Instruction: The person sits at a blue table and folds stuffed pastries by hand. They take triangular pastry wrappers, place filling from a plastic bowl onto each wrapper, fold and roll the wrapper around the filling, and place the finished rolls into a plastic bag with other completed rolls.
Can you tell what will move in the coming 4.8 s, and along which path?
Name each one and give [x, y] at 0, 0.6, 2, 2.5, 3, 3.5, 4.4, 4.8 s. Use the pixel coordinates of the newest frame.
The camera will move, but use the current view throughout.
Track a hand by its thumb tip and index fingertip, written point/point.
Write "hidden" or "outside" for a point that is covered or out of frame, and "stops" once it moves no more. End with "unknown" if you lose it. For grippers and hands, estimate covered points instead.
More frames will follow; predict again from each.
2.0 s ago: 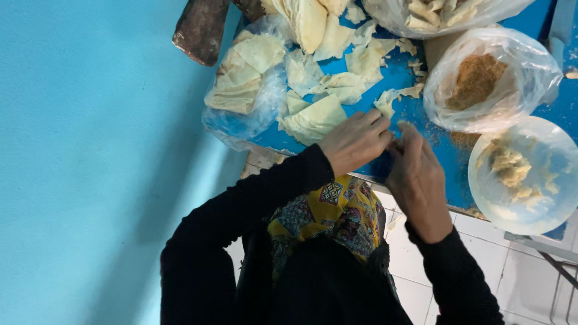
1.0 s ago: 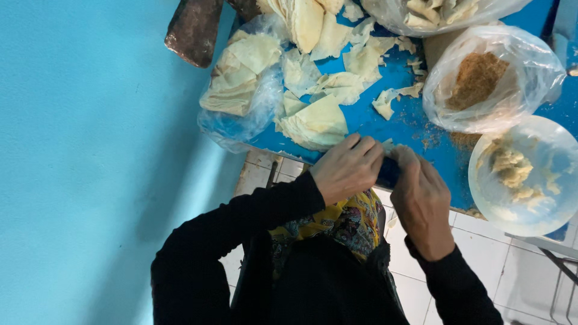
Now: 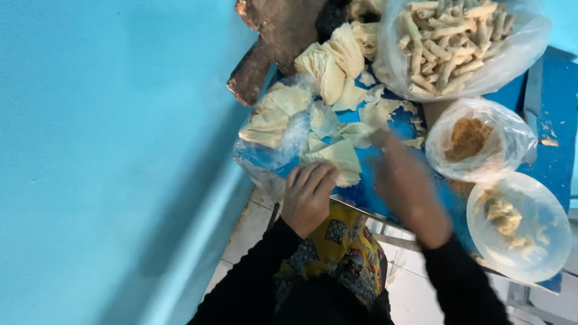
triangular pastry wrapper: hidden [416, 172] [419, 191] [392, 210] [388, 210] [387, 218] [383, 223] [375, 223]
left hand: [332, 183]/[335, 172] [331, 188]/[336, 178] [334, 170]/[324, 147] [374, 226]/[377, 216] [373, 224]/[379, 217] [370, 231]/[376, 224] [364, 223]/[359, 218] [361, 223]/[355, 220]
right hand: [383, 158]/[379, 127] [433, 170]/[451, 145] [413, 205]/[436, 191] [425, 213]/[408, 197] [396, 219]/[385, 193] [422, 217]/[419, 206] [426, 179]/[433, 174] [390, 239]/[381, 228]

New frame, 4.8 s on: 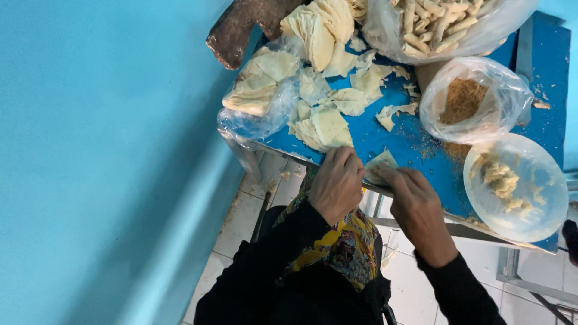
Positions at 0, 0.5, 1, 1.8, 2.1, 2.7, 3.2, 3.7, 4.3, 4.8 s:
triangular pastry wrapper: [380, 169] [392, 175] [389, 172] [398, 172] [398, 175] [400, 169] [398, 170] [405, 167] [397, 148] [387, 151]
left hand: [363, 172]/[356, 170] [379, 179]/[377, 171] [368, 192]/[382, 182] [383, 187]/[387, 181] [392, 171]/[394, 172] [381, 174]/[384, 167] [380, 186]/[382, 170] [383, 166]/[382, 132] [336, 147]/[329, 115] [332, 157]/[322, 110]
right hand: [398, 186]/[387, 173] [413, 176]/[417, 164] [408, 182]/[413, 165] [404, 191]/[407, 171] [405, 179]/[405, 151] [405, 179]/[411, 160] [414, 196]/[410, 176] [433, 183]/[423, 145] [396, 158]/[396, 126] [394, 155]/[387, 119]

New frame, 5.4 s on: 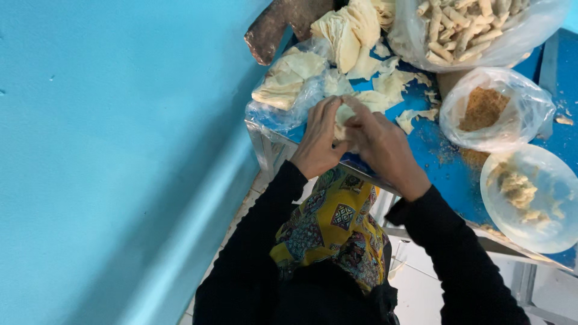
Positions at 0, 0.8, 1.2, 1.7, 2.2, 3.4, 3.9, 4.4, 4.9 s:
triangular pastry wrapper: [345, 119] [396, 166] [399, 167] [403, 168] [390, 162] [414, 170] [414, 170] [407, 173] [403, 171]
left hand: [351, 141]/[344, 91] [363, 151]/[367, 110] [389, 186]/[395, 173] [388, 186]/[400, 170] [384, 175]/[384, 170] [522, 193]/[500, 169] [452, 204]/[455, 189] [393, 186]/[400, 173] [390, 181]/[392, 170]
right hand: [351, 133]/[349, 96] [408, 184]/[415, 152] [416, 169]/[425, 148] [424, 151]/[436, 120] [421, 176]/[422, 151] [547, 218]/[523, 196] [514, 203]/[490, 183] [430, 179]/[415, 152] [433, 182]/[411, 159]

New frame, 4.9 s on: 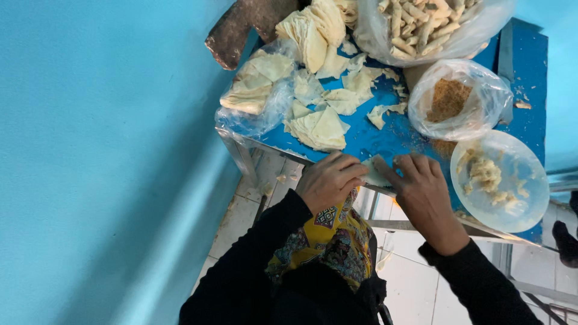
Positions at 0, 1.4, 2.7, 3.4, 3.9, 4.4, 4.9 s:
left hand: [362, 182]/[363, 172] [362, 182]/[361, 179] [364, 190]/[371, 183] [369, 173]/[371, 176] [369, 182]/[372, 176] [373, 172]/[374, 170] [366, 173]/[368, 172]
right hand: [403, 180]/[380, 159] [375, 180]/[374, 170] [398, 188]/[402, 168] [389, 178]/[408, 142] [389, 191]/[396, 163] [390, 179]/[390, 151] [384, 178]/[389, 150]

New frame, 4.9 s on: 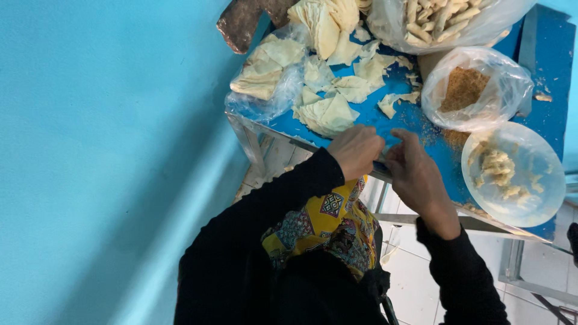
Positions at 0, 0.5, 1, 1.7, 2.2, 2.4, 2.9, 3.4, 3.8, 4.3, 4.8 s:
triangular pastry wrapper: [382, 155] [391, 151] [391, 152] [392, 145] [383, 141] [378, 148] [386, 131] [370, 150] [379, 143] hidden hidden
left hand: [370, 157]/[372, 155] [371, 159]/[374, 153] [374, 162]/[375, 156] [393, 154]/[390, 121] [355, 117]/[355, 92] [353, 118]/[352, 97] [351, 115]/[348, 97] [350, 119]/[348, 99] [349, 118]/[348, 99] [313, 109]/[327, 79] [315, 98]/[320, 81]
right hand: [388, 161]/[394, 132] [400, 161]/[399, 133] [395, 165]/[399, 142] [402, 159]/[403, 123] [391, 148]/[392, 118] [391, 156]/[386, 126] [404, 131]/[406, 93] [379, 153]/[384, 113] [403, 135]/[409, 96] [448, 42]/[457, 5] [333, 111]/[336, 68]

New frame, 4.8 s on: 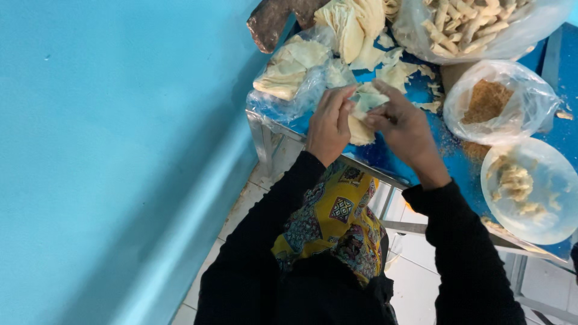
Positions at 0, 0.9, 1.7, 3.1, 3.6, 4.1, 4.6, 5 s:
triangular pastry wrapper: [368, 99] [419, 164] [419, 158] [407, 156] stops
left hand: [347, 102]/[355, 85] [391, 174]/[394, 164] [424, 159]/[425, 152] [440, 195]/[455, 184] [521, 186]/[502, 163] [499, 199]/[488, 184] [483, 225]/[490, 193] [489, 232]/[498, 190]
right hand: [365, 116]/[372, 74] [447, 173]/[458, 139] [434, 161]/[446, 127] outside/[557, 190] [541, 192]/[520, 177] [546, 170]/[525, 166] [502, 179]/[501, 164] [525, 186]/[515, 180]

